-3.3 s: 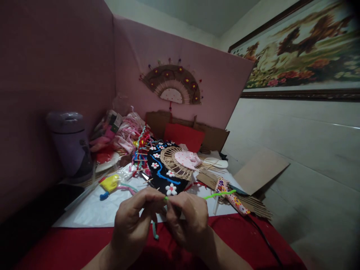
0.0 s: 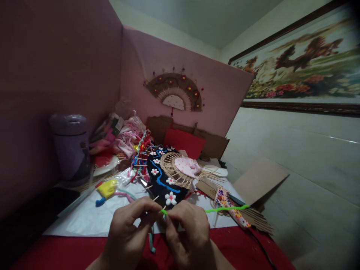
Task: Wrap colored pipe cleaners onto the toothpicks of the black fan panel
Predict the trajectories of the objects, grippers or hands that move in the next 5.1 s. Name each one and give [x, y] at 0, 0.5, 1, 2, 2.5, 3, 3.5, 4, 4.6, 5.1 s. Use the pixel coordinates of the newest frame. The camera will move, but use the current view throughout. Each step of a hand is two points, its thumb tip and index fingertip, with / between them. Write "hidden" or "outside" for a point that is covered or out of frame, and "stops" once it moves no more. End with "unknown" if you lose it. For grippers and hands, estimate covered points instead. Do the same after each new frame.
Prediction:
green pipe cleaner: [211, 211] [209, 213] [207, 214] [209, 204] [167, 224] [205, 202] [163, 216] [210, 227] [214, 226] [213, 222]
left hand: [159, 210]/[162, 218] [160, 216]/[168, 223] [159, 212]/[167, 213] [159, 209]/[161, 213] [164, 226]/[164, 238] [156, 213]/[159, 227] [159, 216]/[156, 231] [160, 213]/[162, 221] [163, 215]/[167, 219] [160, 216]/[160, 227]
right hand: [171, 224]/[165, 223] [174, 220]/[168, 223] [172, 227]/[163, 219] [169, 216]/[163, 210] [178, 215]/[171, 214] [171, 227]/[162, 226] [169, 227]/[158, 226] [168, 227]/[160, 225] [173, 218]/[166, 217] [171, 220]/[164, 220]

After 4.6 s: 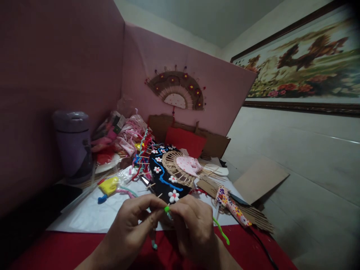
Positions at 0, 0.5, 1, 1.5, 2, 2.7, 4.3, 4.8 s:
green pipe cleaner: [217, 224] [215, 219] [207, 200] [199, 200] [194, 199] [201, 197] [171, 190] [162, 180]
left hand: [165, 212]/[170, 216] [162, 213]/[162, 224] [164, 212]/[163, 222] [163, 210]/[167, 217] [167, 209]/[168, 210] [167, 211]/[169, 214] [144, 187]/[138, 190] [132, 181]/[128, 181]
right hand: [176, 215]/[168, 214] [174, 217]/[167, 217] [171, 221]/[162, 215] [172, 225]/[165, 223] [174, 221]/[169, 224] [173, 220]/[167, 218] unknown

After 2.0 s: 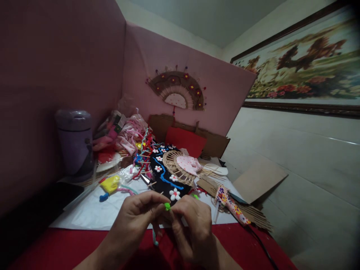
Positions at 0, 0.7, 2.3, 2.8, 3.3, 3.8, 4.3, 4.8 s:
green pipe cleaner: [196, 197] [202, 194] [173, 188] [164, 178] [150, 158] [112, 145] [137, 147] [130, 150]
gold-handled scissors: hidden hidden hidden hidden [182, 230] [228, 246] [187, 206] [173, 203]
left hand: [169, 206]/[170, 207] [169, 207]/[171, 211] [147, 184]/[141, 187] [135, 179]/[131, 178] [133, 178]/[131, 175] [125, 171]/[123, 165] [133, 178]/[131, 170] [132, 183]/[128, 180]

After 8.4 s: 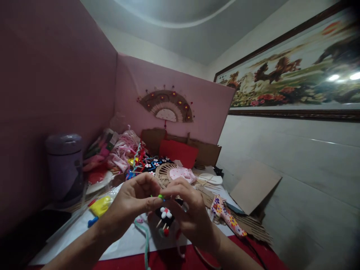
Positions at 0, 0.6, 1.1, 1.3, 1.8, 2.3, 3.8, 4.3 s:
small green pipe cleaner ball: [161, 197] [162, 207] [163, 208] [164, 208] [166, 208] [166, 209] [155, 191] [157, 193]
floral hot glue gun: [224, 212] [224, 212] [224, 212] [224, 212] [224, 212] [224, 212] [223, 206] [228, 202]
left hand: [164, 199]/[160, 193] [162, 205]/[161, 204] [162, 210]/[161, 207] [162, 211]/[162, 209] [166, 212]/[166, 211] [167, 211]/[166, 213] [154, 197]/[154, 195] [156, 199]/[155, 196]
right hand: [166, 201]/[161, 198] [166, 212]/[164, 208] [168, 212]/[164, 211] [167, 213]/[165, 212] [170, 212]/[168, 212] [170, 213]/[168, 213] [224, 214]/[228, 210] [231, 210]/[233, 201]

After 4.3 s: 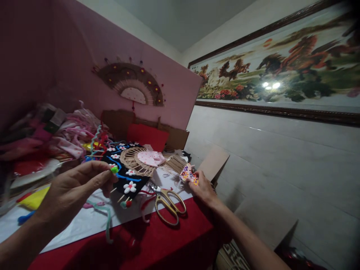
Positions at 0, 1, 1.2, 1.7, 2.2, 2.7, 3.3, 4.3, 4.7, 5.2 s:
small green pipe cleaner ball: [115, 170] [117, 172] [117, 175] [112, 183] stops
floral hot glue gun: [190, 175] [199, 166] [197, 167] [150, 186] [145, 188] [144, 188] stops
left hand: [113, 176]/[113, 174] [117, 178]/[114, 176] [117, 180]/[116, 180] [112, 183]/[112, 187] stops
right hand: [190, 181]/[193, 174] [199, 171]/[196, 174] [194, 177]/[190, 181] [147, 203]/[141, 203] [139, 205]/[133, 197] [139, 205]/[133, 193] [139, 205]/[134, 197] [136, 202]/[130, 190] stops

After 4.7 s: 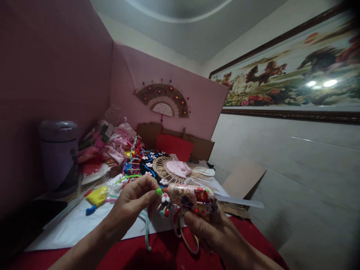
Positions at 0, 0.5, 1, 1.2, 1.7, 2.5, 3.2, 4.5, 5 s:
floral hot glue gun: [191, 199] [191, 198] [193, 198] [190, 199] [192, 197] [187, 196] [187, 199] [195, 193] [231, 179]
right hand: [185, 212]/[174, 200] [184, 212]/[173, 201] [186, 215]/[173, 202] [184, 215]/[174, 211] [184, 216]/[172, 202] [181, 214]/[169, 202] [177, 215]/[165, 196] [183, 211]/[174, 205] [226, 185]/[228, 191]

